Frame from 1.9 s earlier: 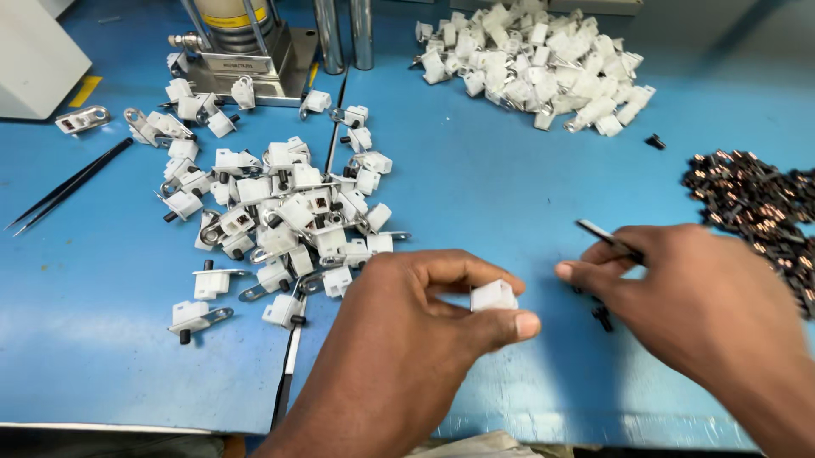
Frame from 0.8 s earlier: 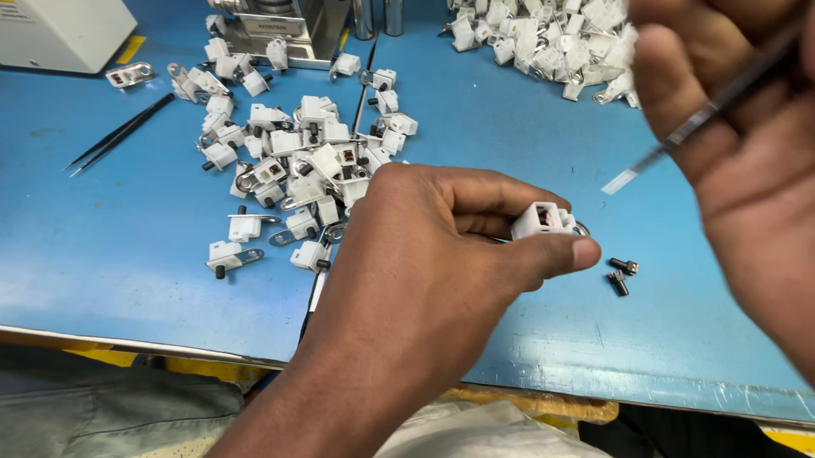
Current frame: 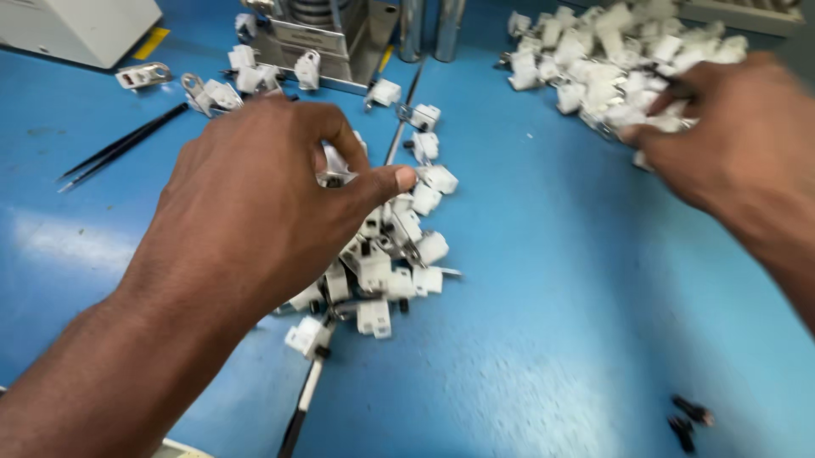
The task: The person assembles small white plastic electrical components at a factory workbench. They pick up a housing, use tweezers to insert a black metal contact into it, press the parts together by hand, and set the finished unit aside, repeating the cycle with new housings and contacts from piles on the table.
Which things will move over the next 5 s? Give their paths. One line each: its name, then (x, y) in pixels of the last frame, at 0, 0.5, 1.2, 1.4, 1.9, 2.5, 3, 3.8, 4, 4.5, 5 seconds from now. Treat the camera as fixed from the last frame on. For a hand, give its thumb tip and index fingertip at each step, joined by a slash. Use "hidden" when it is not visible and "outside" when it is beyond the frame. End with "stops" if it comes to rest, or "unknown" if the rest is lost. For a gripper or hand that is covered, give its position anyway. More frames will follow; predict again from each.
black ESD tweezers: (672, 84) (697, 235) (771, 438) outside outside outside outside (802, 346) (734, 392) outside outside
white plastic housing: (652, 127) (581, 252) outside outside (647, 451) outside (553, 401) hidden hidden hidden hidden
white plastic housing: hidden hidden hidden hidden hidden hidden hidden (533, 340) (565, 426) outside outside
black metal contact: hidden hidden hidden (721, 407) (704, 455) outside hidden hidden hidden hidden hidden
black metal contact: hidden hidden hidden hidden hidden hidden hidden (657, 392) (673, 392) outside outside
left hand: (399, 182)/(341, 176) (631, 273)/(597, 238) outside outside/(622, 447) outside/(667, 412) outside (586, 445)/(567, 403) (571, 375)/(563, 356) outside/(590, 437) outside outside
right hand: (634, 136)/(670, 111) (630, 283)/(638, 248) (663, 426)/(677, 400) (742, 437)/(733, 403) outside outside outside/(782, 267) (659, 376)/(674, 344) (676, 403)/(692, 377) outside outside

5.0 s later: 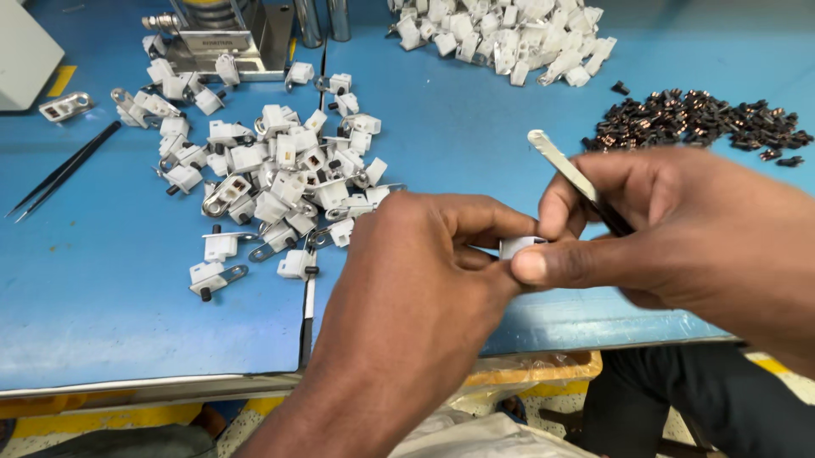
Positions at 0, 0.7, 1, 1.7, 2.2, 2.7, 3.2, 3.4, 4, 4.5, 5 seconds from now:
black ESD tweezers: (579, 184) (747, 163) (777, 62) (663, 210) (721, 188) (744, 48) (804, 101) (783, 77) (684, 144) (630, 158) (704, 177)
white plastic housing: (518, 248) (616, 224) (476, 197) hidden hidden hidden hidden hidden hidden hidden hidden
white plastic housing: hidden hidden hidden hidden (537, 90) (593, 147) (742, 198) (700, 181) hidden hidden hidden
black metal contact: (540, 240) (637, 216) hidden hidden hidden hidden hidden hidden hidden hidden hidden
black metal contact: hidden hidden hidden (632, 225) (627, 178) (674, 184) (738, 192) (702, 175) hidden hidden hidden
black metal contact: hidden hidden hidden hidden hidden hidden hidden hidden hidden (591, 172) (610, 201)
left hand: (535, 266)/(537, 246) (656, 260)/(618, 254) (507, 210)/(492, 211) (564, 135)/(546, 106) (542, 97)/(519, 83) (622, 158)/(611, 145) (774, 217)/(716, 209) (732, 210)/(681, 202) (428, 184)/(403, 163) (593, 76)/(581, 55) (558, 116)/(549, 111)
right hand: (542, 249)/(576, 240) outside/(758, 41) outside/(710, 9) (644, 240)/(653, 223) (655, 175)/(636, 204) (632, 128)/(644, 133) outside outside/(754, 20) (644, 177)/(653, 159) (610, 184)/(621, 186) (648, 204)/(654, 209)

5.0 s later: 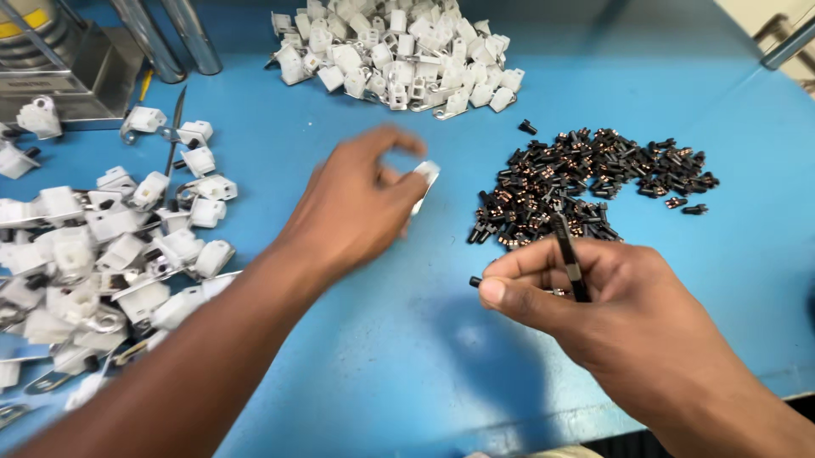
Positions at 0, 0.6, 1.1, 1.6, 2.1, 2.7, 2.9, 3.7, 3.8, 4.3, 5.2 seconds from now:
black ESD tweezers: (569, 258) (594, 273) (519, 267) (573, 283) (502, 187) (542, 123) (514, 132) (487, 170) (541, 157) (693, 151) (532, 67)
white plastic housing: (423, 181) (338, 350) (327, 317) (291, 346) (329, 173) (323, 187) (329, 242) (388, 278) (404, 262) (454, 193) (230, 224)
black metal contact: (476, 281) (412, 257) (373, 290) (307, 344) (351, 246) (383, 173) (385, 216) (405, 276) (420, 259) (471, 187) hidden
left hand: (420, 180)/(417, 170) (357, 416)/(373, 338) (292, 432)/(300, 350) (282, 408)/(291, 347) (320, 153)/(280, 160) (309, 226)/(308, 168) (322, 289)/(309, 240) (402, 333)/(395, 287) (425, 310)/(413, 270) (479, 237)/(454, 210) (270, 244)/(248, 224)
right hand: (511, 291)/(525, 289) (437, 253)/(450, 254) (407, 291)/(431, 324) (540, 184)/(499, 163) (402, 177)/(398, 185) (380, 199)/(400, 171) (392, 244)/(407, 201) (585, 64)/(519, 91) (613, 47)/(551, 58) outside/(619, 18) (495, 99)/(513, 92)

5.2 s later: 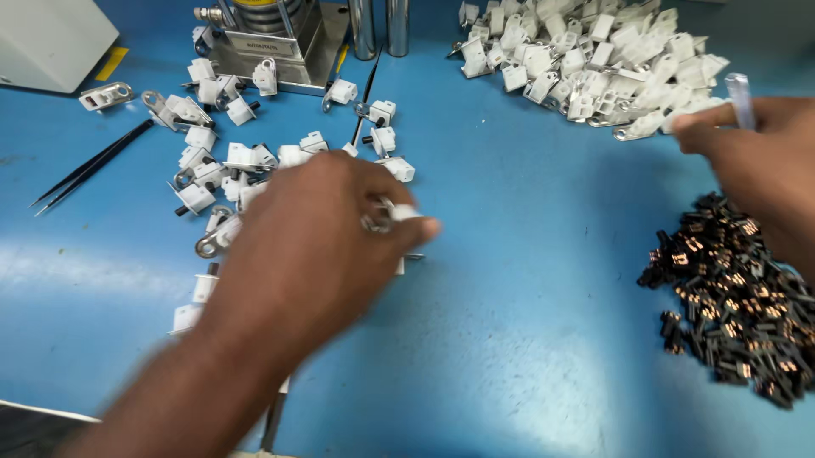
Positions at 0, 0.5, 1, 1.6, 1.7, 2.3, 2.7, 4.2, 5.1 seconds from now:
black ESD tweezers: (741, 104) (682, 270) (749, 220) (754, 266) (799, 300) outside outside outside outside
white plastic housing: (397, 214) (417, 193) stops
white plastic housing: (681, 117) (562, 301) (565, 329) (605, 318) (639, 319) (680, 335) (496, 259) hidden hidden
white plastic housing: hidden hidden hidden hidden hidden hidden hidden (683, 298) (689, 334)
black metal contact: hidden hidden (661, 229) (669, 299) (672, 317) hidden hidden hidden hidden
black metal contact: hidden hidden hidden hidden hidden hidden hidden (697, 261) (703, 321)
left hand: (431, 242)/(407, 215) (620, 313)/(603, 303) (603, 380)/(581, 328) (700, 364)/(659, 332) (700, 357)/(659, 328) (760, 395)/(707, 358) (518, 288)/(502, 288) (712, 357)/(681, 315) (751, 394)/(707, 350)
right hand: (679, 132)/(702, 128) (648, 288)/(655, 290) (673, 251)/(678, 249) (693, 299)/(699, 297) (781, 235)/(744, 233) unknown

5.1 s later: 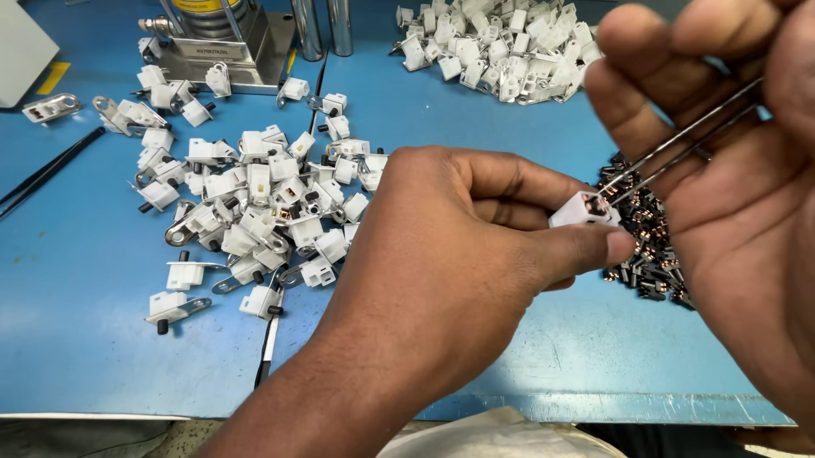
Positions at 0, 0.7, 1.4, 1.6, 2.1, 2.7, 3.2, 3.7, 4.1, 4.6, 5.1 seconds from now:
black ESD tweezers: (681, 142) (647, 99) (660, 112) (689, 59) (605, 205) (599, 204) (645, 140) (609, 154) (700, 154) (670, 106) (609, 43)
white plastic housing: (583, 211) (574, 171) (541, 210) (437, 185) (369, 189) (369, 189) (369, 189) hidden hidden hidden hidden
white plastic housing: (614, 107) (614, 107) (614, 107) (614, 107) (524, 237) (537, 259) (528, 226) (503, 241) (522, 241) (539, 230) hidden
black metal contact: (595, 205) (586, 167) (550, 206) hidden hidden hidden hidden hidden hidden hidden hidden
black metal contact: hidden hidden hidden hidden hidden (580, 226) (546, 224) (547, 228) (547, 233) hidden hidden
left hand: (626, 243)/(603, 231) (616, 192)/(585, 190) (572, 221)/(546, 218) (459, 201)/(450, 204) (554, 212)/(531, 202) (562, 289)/(535, 266) (562, 245)/(546, 232) (541, 278)/(523, 251) (547, 282)/(522, 250) (571, 232)/(546, 221) (422, 132)/(391, 88)
right hand: (801, 53)/(705, 83) outside/(621, 9) (666, 117)/(646, 119) (644, 98)/(651, 103) (579, 225)/(583, 211) (587, 233)/(587, 218) (591, 199)/(599, 210) (575, 211)/(595, 221) (770, 38)/(654, 75) (682, 116)/(648, 118) (570, 91)/(589, 77)

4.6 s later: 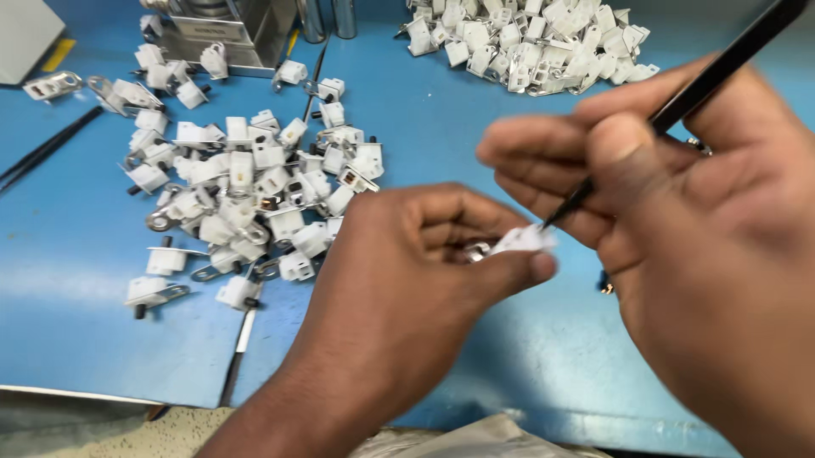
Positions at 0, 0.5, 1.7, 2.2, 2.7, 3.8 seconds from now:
black ESD tweezers: (675, 112) (634, 30) (719, 214) (709, 346) (702, 305) (674, 265)
white plastic housing: (520, 242) hidden (363, 190) stops
white plastic housing: hidden (595, 67) (573, 243) (590, 217) (631, 216) (528, 297)
pile of black metal contacts: (627, 207) (627, 207) (627, 207) (720, 214) (715, 229) (687, 221)
left hand: (551, 248)/(530, 231) (409, 125)/(380, 77) (597, 269)/(572, 257) (594, 237)/(584, 223) (637, 228)/(630, 212) (554, 304)/(559, 259)
right hand: (686, 124)/(650, 123) (586, 83)/(609, 68) (693, 232)/(688, 223) (736, 391)/(744, 389) (718, 330)/(734, 320) (668, 281)/(674, 257)

